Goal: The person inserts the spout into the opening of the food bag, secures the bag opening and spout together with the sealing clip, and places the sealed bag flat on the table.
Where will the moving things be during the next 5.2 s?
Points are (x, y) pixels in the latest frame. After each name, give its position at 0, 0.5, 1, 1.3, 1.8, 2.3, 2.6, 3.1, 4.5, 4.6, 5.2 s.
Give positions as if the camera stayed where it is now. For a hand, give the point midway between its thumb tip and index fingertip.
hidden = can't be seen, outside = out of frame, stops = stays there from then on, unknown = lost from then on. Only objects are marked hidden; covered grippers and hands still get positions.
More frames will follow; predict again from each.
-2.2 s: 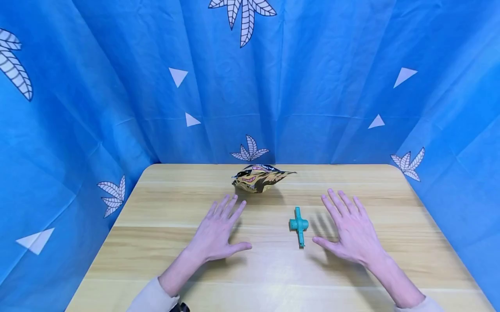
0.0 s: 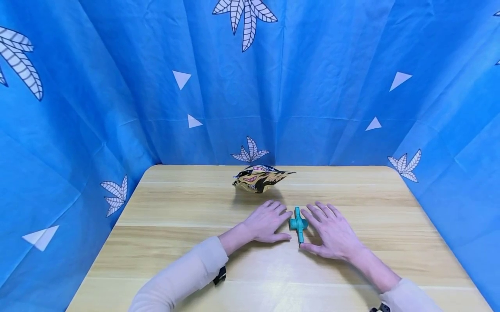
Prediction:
teal hinged sealing clip: (299, 228) (299, 228) (299, 228) (299, 228) (295, 228) (291, 228) (291, 226) stops
teal capped spout: (294, 224) (294, 224) (294, 224) (293, 223) (290, 223) (286, 222) (284, 220) (281, 218) (280, 218) stops
left hand: (290, 225) (290, 225) (291, 225) (291, 224) (287, 224) (284, 223) (282, 221) (280, 218) (278, 221) stops

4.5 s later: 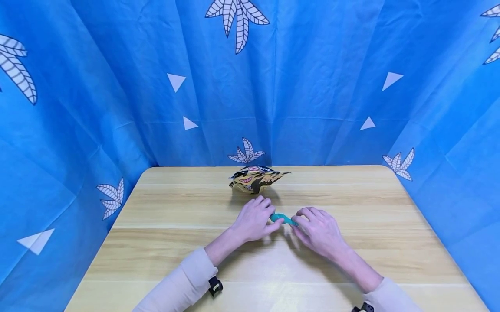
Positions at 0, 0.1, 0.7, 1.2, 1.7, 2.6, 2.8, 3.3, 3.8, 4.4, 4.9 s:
teal hinged sealing clip: (285, 219) (285, 220) (283, 223) (282, 226) (281, 226) (280, 229) (280, 229) (280, 229) (280, 230) (275, 236) (271, 237)
teal capped spout: (276, 218) (276, 217) (274, 221) (273, 224) (273, 226) (272, 228) (272, 228) (272, 229) (272, 228) (271, 223) (269, 220)
left hand: (273, 221) (274, 221) (274, 225) (272, 229) (270, 231) (270, 233) (270, 234) (269, 233) (270, 232) (269, 228) (268, 224)
right hand: (290, 223) (290, 224) (287, 226) (286, 229) (287, 228) (290, 230) (289, 230) (288, 232) (290, 234) (287, 241) (285, 244)

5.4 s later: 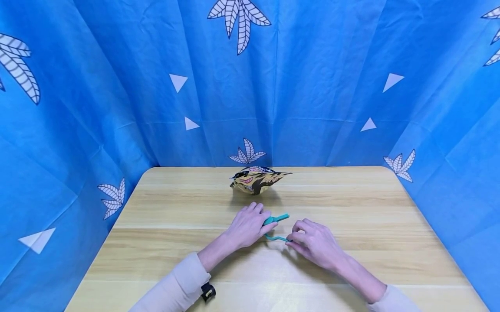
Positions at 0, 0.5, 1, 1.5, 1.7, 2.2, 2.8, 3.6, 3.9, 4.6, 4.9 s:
teal capped spout: (270, 221) (270, 224) (267, 223) (263, 223) (261, 223) (258, 224) (256, 222) (251, 216) (250, 213) (248, 208) (248, 206)
left hand: (268, 225) (269, 229) (267, 228) (262, 227) (260, 226) (257, 227) (255, 227) (251, 219) (248, 217) (247, 210) (246, 207)
right hand: (284, 245) (284, 243) (286, 244) (289, 247) (291, 246) (293, 248) (294, 248) (288, 223) (284, 210) (274, 187) (267, 180)

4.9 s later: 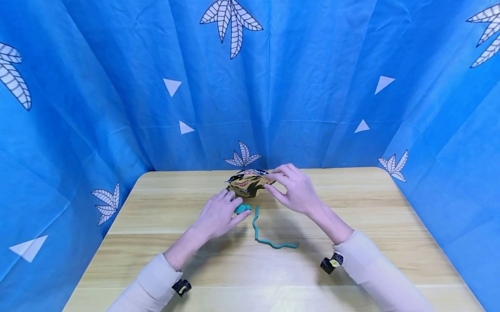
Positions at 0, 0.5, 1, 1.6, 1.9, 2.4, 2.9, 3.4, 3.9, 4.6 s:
gold and black food bag: (252, 183) (251, 183) (250, 183) (253, 184) (255, 184) (259, 184) (265, 184) (272, 184) (278, 185) (279, 187)
right hand: (262, 182) (255, 177) (252, 176) (258, 176) (261, 175) (268, 174) (276, 173) (284, 173) (288, 175) (287, 180)

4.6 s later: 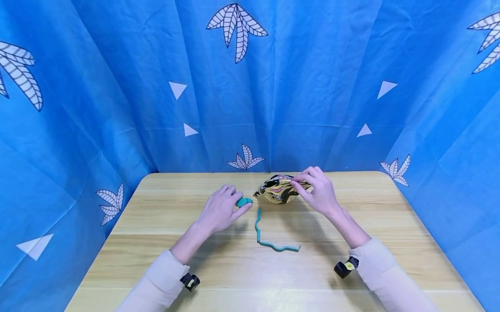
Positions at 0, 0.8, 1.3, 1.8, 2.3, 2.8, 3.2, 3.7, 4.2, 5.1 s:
teal capped spout: (244, 202) (250, 193) (253, 191) (258, 188) (261, 186) (263, 186) stops
left hand: (242, 207) (246, 198) (250, 195) (255, 192) (259, 189) (260, 188) (262, 188) (264, 186) (263, 188) (262, 191)

